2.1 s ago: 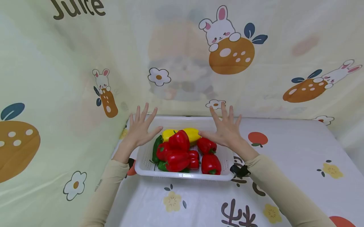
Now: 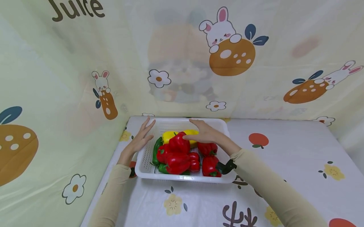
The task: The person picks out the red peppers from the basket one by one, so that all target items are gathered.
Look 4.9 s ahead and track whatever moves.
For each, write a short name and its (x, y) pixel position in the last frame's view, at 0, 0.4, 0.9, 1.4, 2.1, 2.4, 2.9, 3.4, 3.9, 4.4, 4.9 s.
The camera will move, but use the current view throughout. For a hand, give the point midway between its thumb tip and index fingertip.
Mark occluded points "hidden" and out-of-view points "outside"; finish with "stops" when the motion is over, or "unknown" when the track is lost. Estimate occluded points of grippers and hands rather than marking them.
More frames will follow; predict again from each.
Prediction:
red bell pepper: (180, 142) (180, 142) (179, 140) (186, 132) (212, 115) (226, 112) (236, 115) (243, 119) (250, 125) stops
right hand: (192, 128) (185, 133) (183, 133) (192, 126) (220, 112) (234, 109) (243, 112) (250, 117) (257, 123) (258, 124) (258, 119)

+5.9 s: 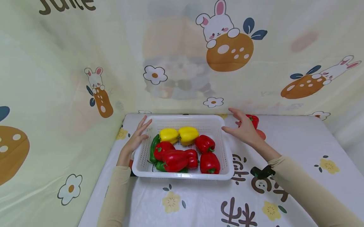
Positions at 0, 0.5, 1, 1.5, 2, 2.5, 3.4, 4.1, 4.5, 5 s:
red bell pepper: (176, 160) (176, 160) (176, 160) (176, 160) (173, 161) (176, 152) (200, 135) (228, 124) (246, 119) (255, 123)
right hand: (230, 118) (207, 129) (184, 148) (174, 158) (174, 158) (180, 150) (205, 132) (234, 120) (252, 116) (262, 119)

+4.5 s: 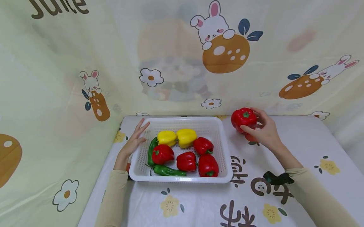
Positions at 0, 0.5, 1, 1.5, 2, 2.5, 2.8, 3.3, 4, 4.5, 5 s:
red bell pepper: (244, 120) (253, 125) (251, 134) (251, 140) stops
right hand: (250, 117) (260, 120) (257, 131) (258, 137) (257, 137) (260, 132) (252, 126) (222, 131) (177, 147) (169, 147) (167, 149)

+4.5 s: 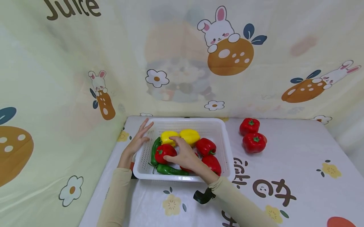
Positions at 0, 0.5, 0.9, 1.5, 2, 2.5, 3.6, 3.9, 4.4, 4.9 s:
red bell pepper: (166, 154) (166, 154) (165, 154) (164, 154) (165, 152) (172, 149) stops

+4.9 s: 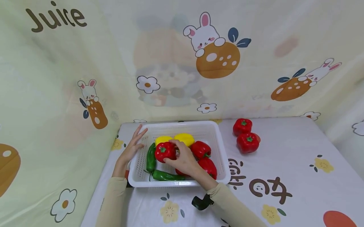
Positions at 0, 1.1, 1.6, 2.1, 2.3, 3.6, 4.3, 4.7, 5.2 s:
red bell pepper: (166, 152) (187, 145) (198, 140) (213, 137) (216, 138) (242, 156) (252, 160) stops
right hand: (173, 149) (195, 141) (206, 138) (222, 135) (225, 135) (251, 153) (259, 155) (261, 155) (263, 154)

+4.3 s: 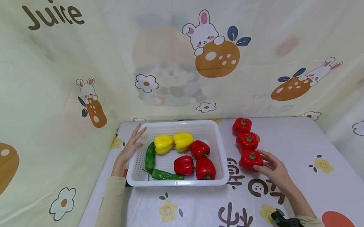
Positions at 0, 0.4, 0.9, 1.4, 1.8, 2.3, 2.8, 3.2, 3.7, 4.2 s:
right hand: (259, 155) (260, 155) (262, 154) (262, 153) (269, 147) (263, 137) (232, 139) (205, 144) (189, 153) (184, 160)

